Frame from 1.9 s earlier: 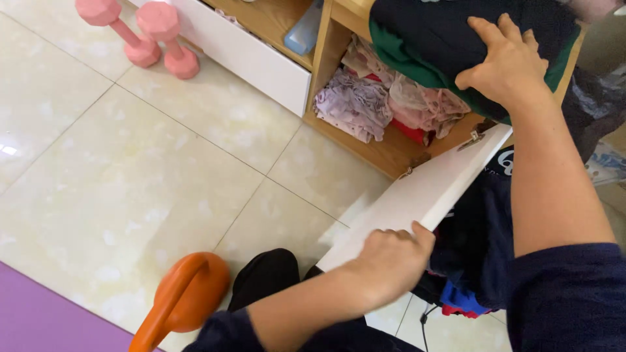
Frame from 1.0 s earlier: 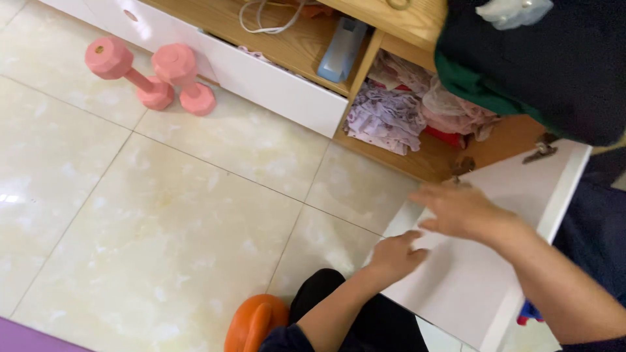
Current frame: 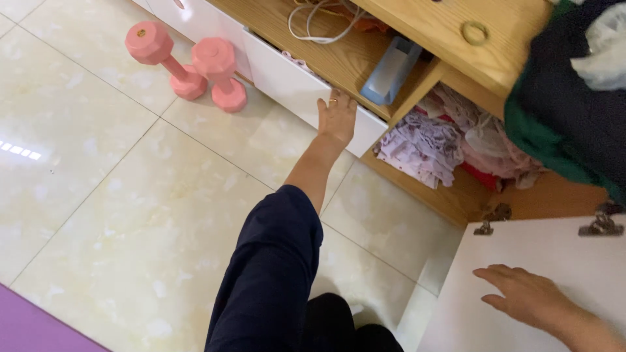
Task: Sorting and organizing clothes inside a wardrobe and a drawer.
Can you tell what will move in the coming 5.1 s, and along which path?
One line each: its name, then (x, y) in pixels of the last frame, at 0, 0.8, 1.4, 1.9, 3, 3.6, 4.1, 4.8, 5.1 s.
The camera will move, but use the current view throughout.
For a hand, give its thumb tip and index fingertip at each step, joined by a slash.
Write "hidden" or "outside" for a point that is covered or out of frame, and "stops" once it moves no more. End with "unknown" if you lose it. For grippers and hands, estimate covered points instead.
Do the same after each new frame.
wooden drawer with white front: (313, 93) (289, 131) (277, 141) (273, 136) (267, 148) stops
brown dotted and dusty pink clothes bundle: hidden (288, 125) (288, 125) (288, 125) (280, 130) (371, 151) (357, 219) (325, 239) (325, 239)
pale beige-pink garment: hidden hidden hidden hidden hidden (279, 155) (279, 144) (271, 144) (326, 139)
pink ruffled cartoon-print garment: hidden (233, 143) (233, 143) (233, 143) (233, 143) (232, 137) (235, 143) (233, 143) (287, 139)
light pink patterned garment: hidden hidden hidden hidden hidden (293, 200) (293, 200) (292, 200) (294, 185)
left hand: (346, 114)/(351, 94) (304, 199)/(302, 182) (286, 218)/(282, 201) (287, 203)/(286, 196) (269, 150)/(262, 141) (265, 140)/(249, 123) (315, 174)/(310, 153) (262, 150)/(249, 138) (244, 152)/(231, 141)
right hand: (489, 303)/(482, 277) (379, 239)/(370, 213) (377, 227)/(369, 203) (306, 163)/(312, 124) (269, 183)/(278, 131) (374, 162)/(389, 140) (358, 217)/(377, 187) (298, 167)/(290, 140) (347, 153)/(350, 128)

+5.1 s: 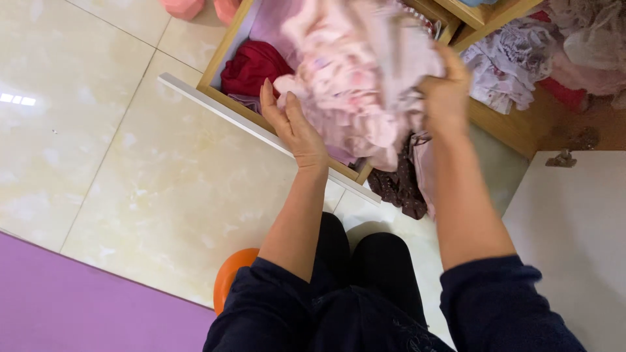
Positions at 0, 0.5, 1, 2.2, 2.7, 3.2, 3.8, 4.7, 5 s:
pale beige-pink garment: (406, 68) (518, 143) (463, 167) hidden hidden hidden hidden hidden hidden
pink ruffled cartoon-print garment: (337, 68) (475, 128) (450, 128) stops
light pink patterned garment: (362, 137) (408, 146) (413, 192) (413, 192) hidden hidden hidden hidden hidden
folded lilac ruffled pants: (380, 47) (380, 47) (380, 47) (470, 45) (419, 168) (407, 168) stops
pink polo shirt with navy stripes: hidden (360, 74) (360, 74) (453, 146) (480, 168) (470, 135) stops
red and white checkered garment: (396, 23) (396, 23) (396, 23) (396, 23) (396, 23) (372, 26) (362, 14) stops
left hand: (290, 96)/(269, 80) (291, 93)/(273, 76) (290, 95)/(276, 81) (266, 101)/(258, 91) (283, 94)/(273, 81) (327, 43)/(323, 1) (293, 56)/(307, 5) (312, 69)/(310, 12) (300, 71)/(309, 13)
right hand: (420, 82)/(426, 45) (506, 161)/(516, 141) (363, 138)/(378, 79) (496, 121)/(501, 86) (424, 164)/(430, 138) (354, 86)/(359, 31) (355, 65)/outside (367, 57)/(359, 0) (366, 55)/outside

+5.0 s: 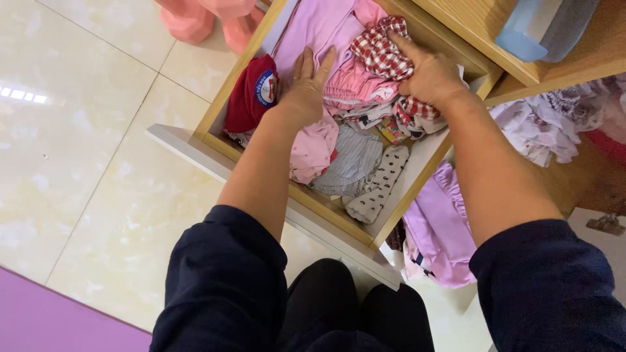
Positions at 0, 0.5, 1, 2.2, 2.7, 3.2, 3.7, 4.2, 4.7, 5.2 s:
red and white checkered garment: (393, 61) (405, 80) (405, 78) (410, 87) (410, 87) (392, 91) (398, 100) (391, 93) (396, 84) (393, 87)
red cap with round badge: (252, 94) (252, 94) (284, 112) (265, 85) (285, 94) (268, 97) stops
folded lilac garment: (317, 34) (317, 34) (317, 34) (317, 34) (317, 34) (317, 34) (319, 24) (324, 21) (320, 31) (319, 33)
pink dotted and red clothes bundle: (313, 149) (313, 149) (313, 149) (301, 118) (296, 158) (322, 146) stops
left hand: (318, 108)/(333, 48) (298, 77)/(296, 41) (278, 104)/(274, 82) (247, 79)/(259, 55) (311, 142)/(303, 86) (351, 66)/(346, 24) (349, 80)/(341, 40) (349, 86)/(348, 42) (352, 76)/(347, 35) (366, 90)/(345, 41)
right hand: (395, 98)/(389, 35) (377, 127)/(376, 61) (375, 130)/(378, 65) (304, 124)/(301, 105) (308, 171)/(296, 146) (365, 102)/(378, 60) (363, 50)/(375, 26) (379, 106)/(397, 51) (380, 140)/(384, 68) (397, 130)/(381, 79)

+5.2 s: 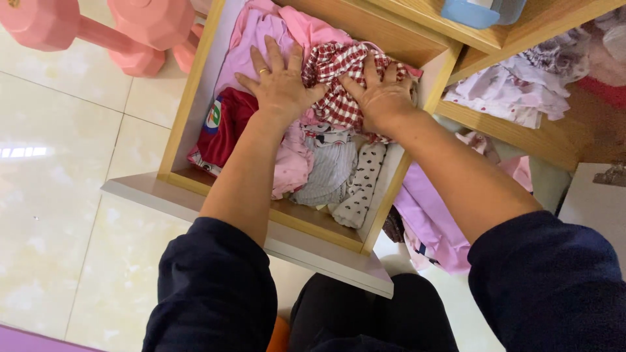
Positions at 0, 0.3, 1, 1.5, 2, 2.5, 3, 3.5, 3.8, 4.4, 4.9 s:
folded lilac ruffled pants: (430, 215) (430, 215) (430, 215) (430, 215) (484, 217) (473, 218) (603, 239) (311, 131) (304, 149) (299, 138) (257, 141)
red and white checkered garment: (354, 83) (351, 82) (365, 93) (370, 82) stops
folded lilac garment: (256, 49) (255, 52) (256, 65) stops
left hand: (326, 93)/(295, 46) (327, 91)/(296, 44) (357, 100)/(352, 54) (360, 100)/(352, 50) (454, 212)/(436, 192) (430, 209)/(414, 195) (480, 221)/(456, 154) (284, 176)/(210, 121) (295, 176)/(278, 159) (296, 177)/(294, 114) (487, 204)/(481, 176)
right hand: (368, 126)/(340, 76) (365, 125)/(339, 73) (360, 135)/(348, 63) (483, 150)/(493, 129) (454, 187)/(475, 161) (477, 219)/(474, 173) outside (364, 150)/(340, 86) (356, 143)/(317, 125) (321, 187)/(302, 156) (526, 220)/(537, 209)

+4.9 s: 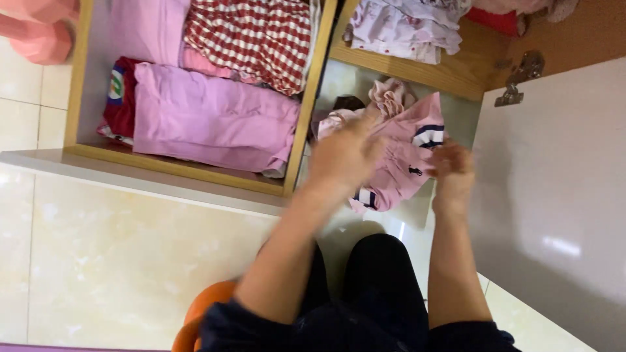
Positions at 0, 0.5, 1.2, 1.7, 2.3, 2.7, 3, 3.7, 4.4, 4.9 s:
pale beige-pink garment: hidden hidden hidden hidden (403, 148) (403, 148) (403, 148) (403, 148) (420, 134) (440, 135)
pink ruffled cartoon-print garment: (389, 98) (389, 98) (389, 98) (389, 98) (389, 98) (389, 98) (389, 98) (389, 98) (388, 116) (401, 126)
pink polo shirt with navy stripes: (403, 156) (404, 153) (453, 132) (261, 94) (239, 100) (237, 99) (242, 100) (217, 98) stops
left hand: (376, 136)/(370, 113) (379, 157)/(372, 142) (385, 129)/(354, 108) (161, 118)/(153, 85) (257, 129)/(247, 65) (254, 135)/(236, 64) (256, 135)/(238, 66) (325, 77)/(311, 29) (374, 128)/(368, 118) (375, 127)/(368, 115)
right hand: (437, 156)/(445, 145) (418, 178)/(413, 173) (470, 173)/(478, 144) (315, 82)/(307, 59) (260, 166)/(243, 107) (266, 162)/(247, 108) (276, 143)/(269, 123) (393, 74)/(397, 59) (382, 156)/(417, 120) (443, 149)/(441, 131)

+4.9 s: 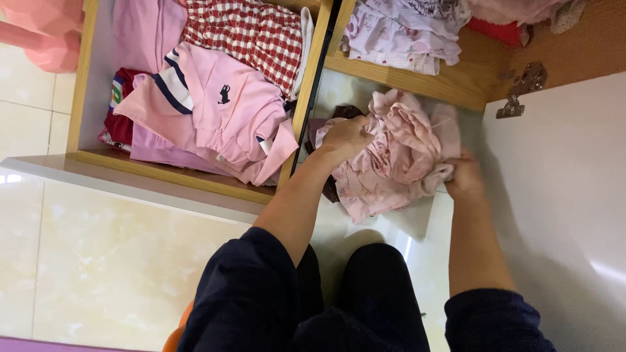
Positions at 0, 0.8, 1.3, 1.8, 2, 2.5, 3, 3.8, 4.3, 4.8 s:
pale beige-pink garment: (440, 147) (449, 127) (304, 99) (164, 96) (122, 100) (116, 96) (137, 82) (131, 99) stops
pink ruffled cartoon-print garment: (399, 137) (380, 135) (380, 135) (380, 135) (380, 135) (380, 135) (380, 135) (395, 131) (387, 129) (434, 143)
left hand: (372, 138)/(366, 125) (392, 101)/(384, 88) (282, 119)/(281, 82) (76, 123)/(63, 93) (41, 108)/(20, 80) (150, 112)/(132, 88) (175, 129)/(145, 84) (381, 177)/(376, 145) (379, 170)/(370, 153) (374, 155)/(368, 142)
right hand: (444, 160)/(443, 142) (458, 168)/(464, 116) (331, 129)/(348, 72) (189, 110)/(188, 51) (137, 107)/(151, 63) (167, 122)/(140, 89) (166, 131)/(143, 102) (415, 144)/(426, 129) (373, 155)/(396, 119) (454, 151)/(457, 132)

